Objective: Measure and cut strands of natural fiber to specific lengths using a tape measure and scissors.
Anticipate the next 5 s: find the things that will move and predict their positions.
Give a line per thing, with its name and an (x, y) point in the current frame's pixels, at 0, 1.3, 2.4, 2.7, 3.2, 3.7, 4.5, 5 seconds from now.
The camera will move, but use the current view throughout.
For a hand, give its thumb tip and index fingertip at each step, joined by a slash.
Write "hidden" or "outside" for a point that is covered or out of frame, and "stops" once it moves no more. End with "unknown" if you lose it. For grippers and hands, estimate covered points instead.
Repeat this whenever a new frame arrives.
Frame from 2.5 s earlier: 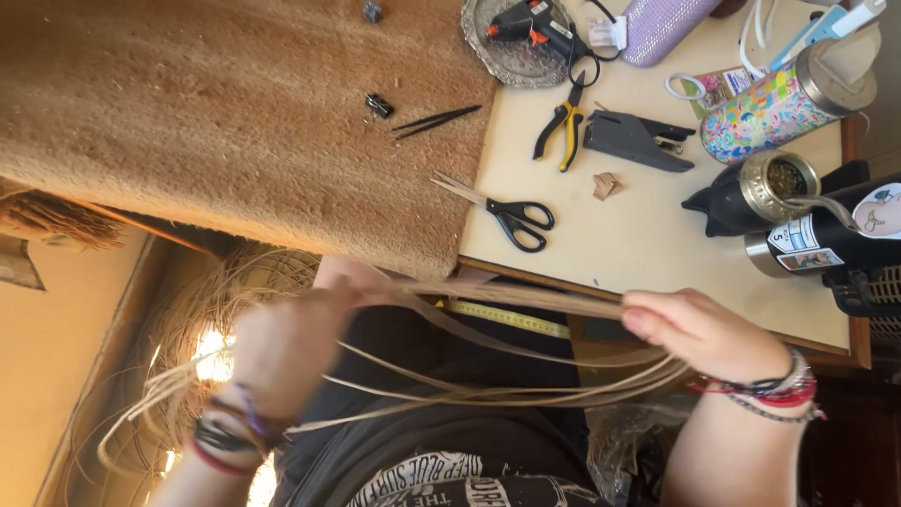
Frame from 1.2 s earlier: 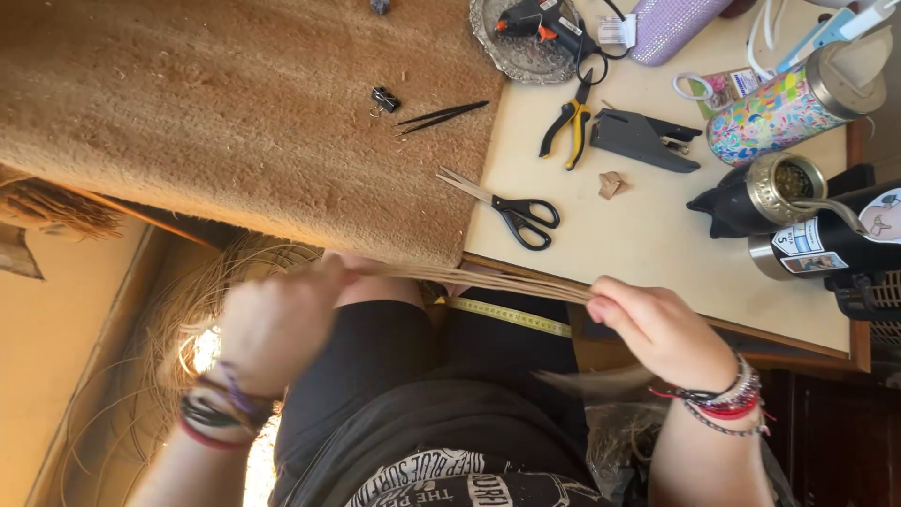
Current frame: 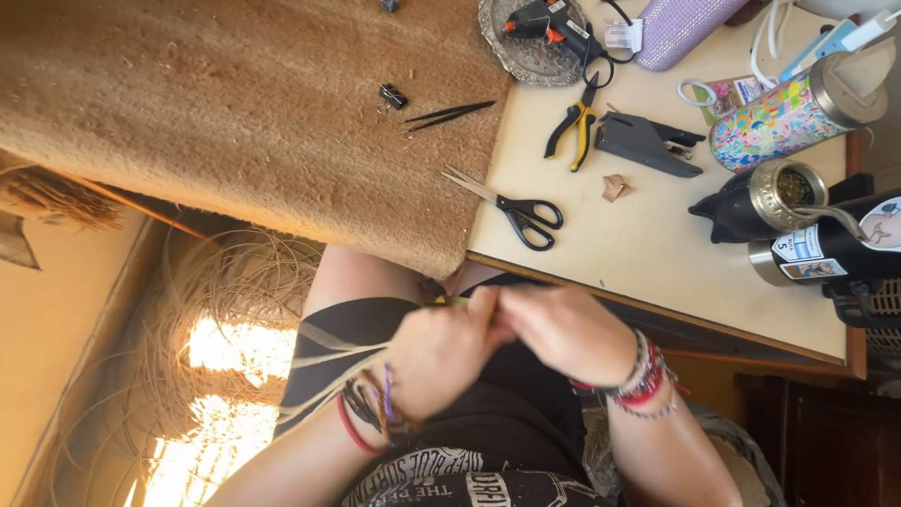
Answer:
black-handled scissors: (504, 204) (483, 304) (517, 195) stops
yellow tape measure: (442, 300) (442, 300) (442, 300) (442, 300) (442, 300) (507, 333) (340, 405) (272, 385)
bundle of fiber strands: (459, 301) (446, 298) (440, 294) (372, 274) hidden hidden hidden hidden
long fiber strand: hidden (537, 269) (525, 298) (441, 291) (419, 303) (511, 289) (417, 343) (381, 325)
left hand: (516, 326)/(487, 305) (431, 314)/(420, 326) (434, 311)/(430, 348) (377, 269)/(383, 302) (357, 313)/(368, 287) (501, 338)/(494, 326) (390, 364)/(383, 361) (348, 331)/(341, 322)
right hand: (509, 318)/(507, 326) (483, 348)/(473, 338) (541, 226)/(538, 207) (460, 302)/(448, 307) (450, 314)/(437, 305) (542, 306)/(538, 318) (466, 356)/(469, 364) (432, 349)/(438, 356)

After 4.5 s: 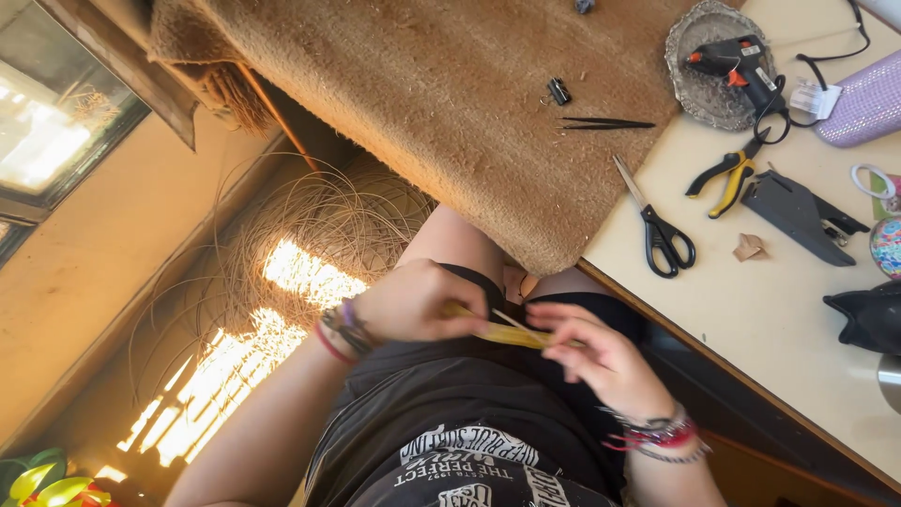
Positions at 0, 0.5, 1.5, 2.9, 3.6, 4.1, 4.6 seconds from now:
yellow tape measure: (504, 334) (492, 300) (481, 294) (527, 341) (565, 368) (556, 368) (584, 391)
long fiber strand: (512, 323) (489, 292) (481, 290) (521, 351) (564, 363) (462, 330) (595, 391)
left hand: (487, 331)/(479, 326) (463, 286)/(457, 276) (365, 201)/(367, 204) (475, 309)/(490, 276) (497, 328)/(487, 327) (590, 386)/(596, 367) (551, 369)/(546, 370)
right hand: (551, 352)/(551, 361) (527, 332)/(528, 342) (603, 385)/(589, 387) (608, 400)/(603, 401) (648, 410)/(638, 411) (609, 406)/(606, 404) (655, 426)/(644, 422)

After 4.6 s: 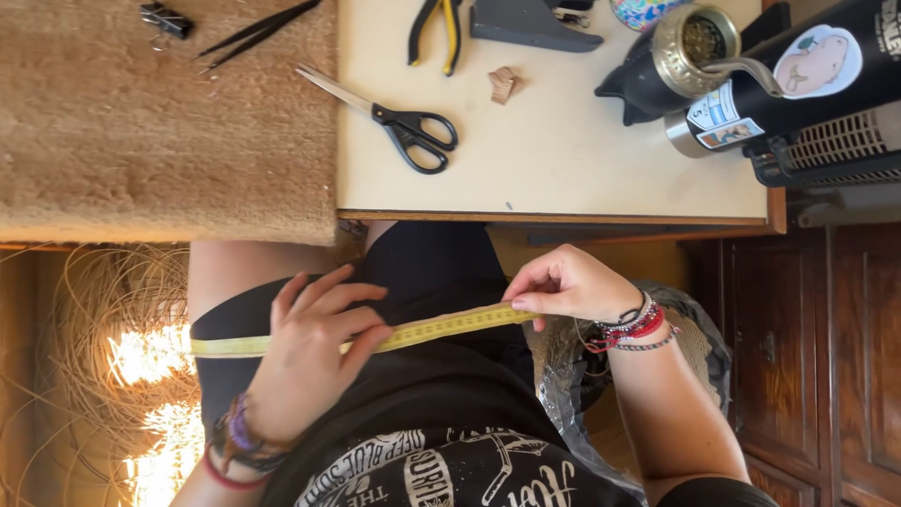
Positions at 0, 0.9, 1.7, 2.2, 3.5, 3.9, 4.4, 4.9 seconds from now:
yellow tape measure: (429, 328) (417, 328) (309, 328) (381, 308) stops
long fiber strand: (443, 317) (432, 317) (442, 305) (392, 265) (348, 276) (435, 303) (395, 303) (352, 241)
left hand: (386, 331)/(383, 334) (333, 343)/(330, 346) (468, 311)/(442, 300) (372, 270)/(395, 291) (76, 241)/(92, 217) (422, 322)/(406, 330) (393, 379)/(354, 243) (161, 294)/(169, 291)
right hand: (514, 308)/(505, 308) (544, 296)/(536, 299) (479, 298)/(473, 296) (404, 269)/(389, 305) (510, 276)/(499, 297) (456, 305)/(453, 312) (476, 293)/(474, 302) (521, 251)/(512, 260)

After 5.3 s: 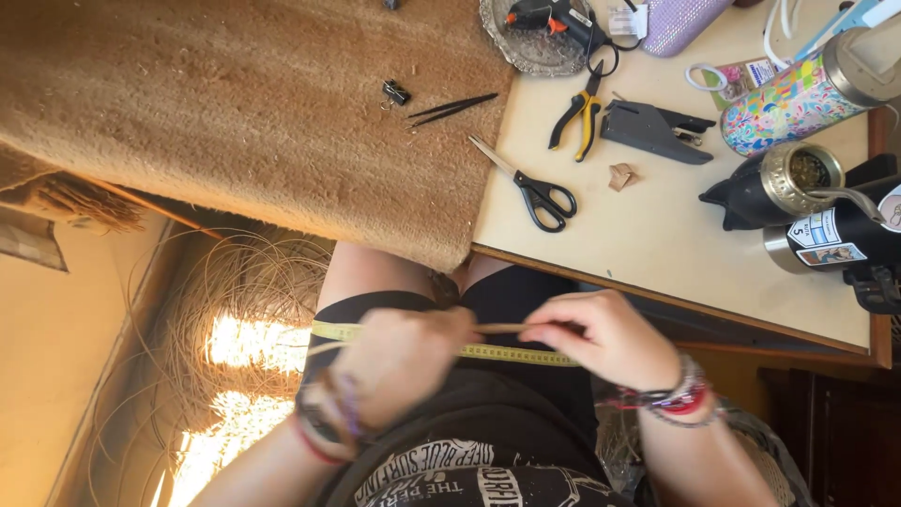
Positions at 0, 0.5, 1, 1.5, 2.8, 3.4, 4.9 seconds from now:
yellow tape measure: (481, 352) (481, 352) (481, 352) (481, 352) (509, 345) (492, 313) (480, 301)
long fiber strand: (498, 328) (476, 317) (417, 300) (358, 275) (492, 296) (482, 266) (407, 262)
left hand: (467, 345)/(459, 344) (475, 334)/(460, 328) (399, 309)/(392, 314) (337, 289)/(319, 256) (497, 355)/(487, 350) (458, 317)/(449, 305) (435, 273)/(439, 285)
right hand: (529, 335)/(519, 337) (485, 319)/(484, 329) (435, 305)/(429, 298) (396, 280)/(395, 277) (565, 323)/(564, 321) (551, 297)/(555, 298) (499, 306)/(491, 299)

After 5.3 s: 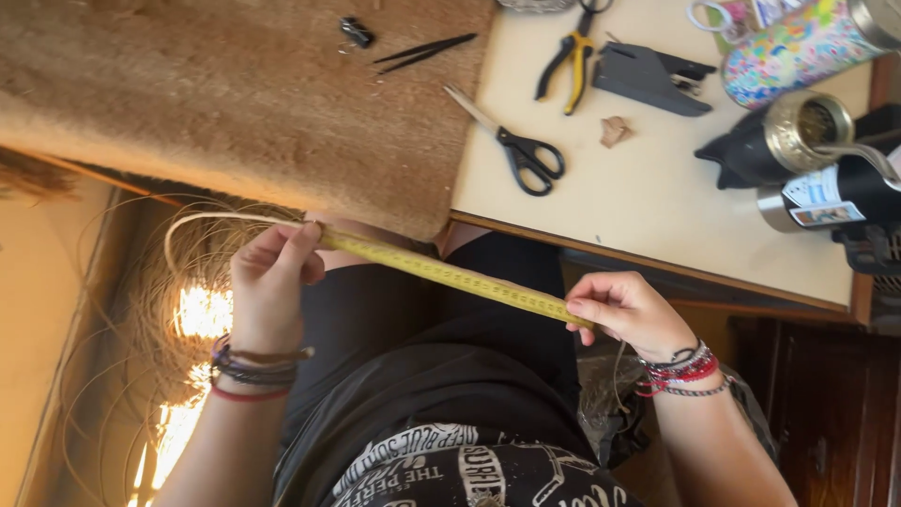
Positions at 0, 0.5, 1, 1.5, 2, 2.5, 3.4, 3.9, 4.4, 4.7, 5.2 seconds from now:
black-handled scissors: (507, 138) (507, 138) (507, 138) (507, 138) (507, 138) (507, 138) (507, 138) (507, 138) (566, 195) (506, 298) (477, 306)
yellow tape measure: (448, 275) (504, 319) (488, 305) (476, 303) (476, 314) (507, 302) (485, 277) (507, 275) stops
long fiber strand: (436, 265) (391, 279) (489, 296) (476, 296) (476, 304) (486, 305) (438, 309) (519, 272) (454, 226) (467, 252) (459, 286)
left hand: (311, 228)/(319, 245) (508, 306)/(497, 301) (410, 294)/(399, 288) (403, 296)/(392, 295) (409, 299)/(397, 299) (496, 320)/(486, 297) (536, 309)/(530, 311) (499, 281)/(493, 291) (422, 245)/(426, 256) (440, 268)/(447, 290) (438, 309)/(432, 348)
right hand: (569, 305)/(564, 313) (514, 312)/(510, 311) (572, 310)/(562, 310) (564, 311)/(548, 301) (559, 320)/(545, 313) (545, 317)/(535, 313) (542, 310)/(546, 307) (558, 194)/(552, 166) (571, 241)/(579, 202) (511, 358)/(493, 319) (473, 348)/(469, 331)

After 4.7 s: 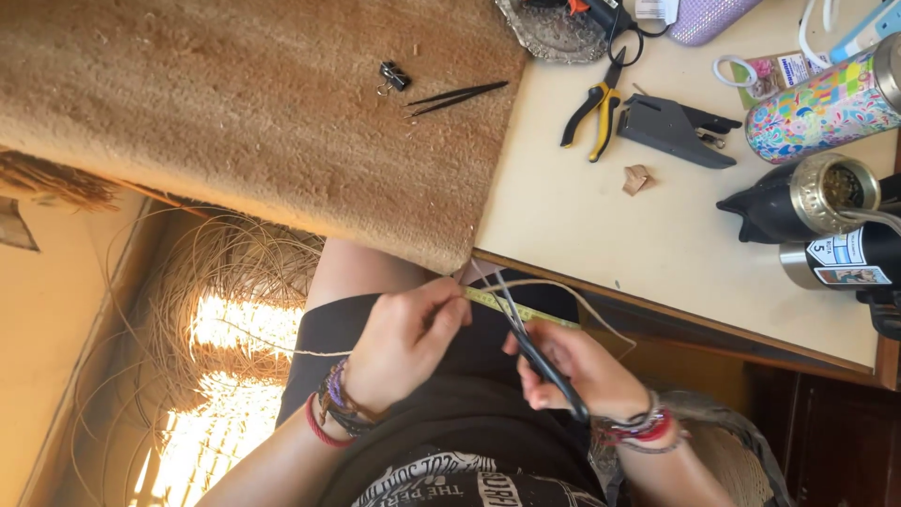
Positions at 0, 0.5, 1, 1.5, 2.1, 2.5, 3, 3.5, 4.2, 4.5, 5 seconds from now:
black-handled scissors: (522, 338) (494, 344) (522, 223) (513, 199) stops
long fiber strand: (486, 289) (478, 326) (443, 299) (456, 267) (487, 275) (484, 279) (455, 301) (515, 315) (522, 328) (541, 302) (516, 292)
left hand: (458, 303)/(464, 325) (456, 349)/(447, 385) (437, 320)/(435, 349) (449, 288)/(465, 310) (488, 294)/(508, 278) (488, 299)/(505, 298) (261, 234)/(278, 280) (381, 314)/(408, 286) (420, 295)/(418, 285) (363, 316)/(331, 263) (310, 297)/(335, 272)
right hand: (523, 397)/(507, 355) (486, 385)/(482, 367) (537, 277)/(542, 220) (501, 292)/(488, 308) (498, 313)/(471, 327) (492, 325)/(470, 346) (592, 349)/(585, 377) (638, 348)/(623, 355) (627, 366)/(613, 375) (671, 358)/(656, 371) (684, 347)/(667, 356)

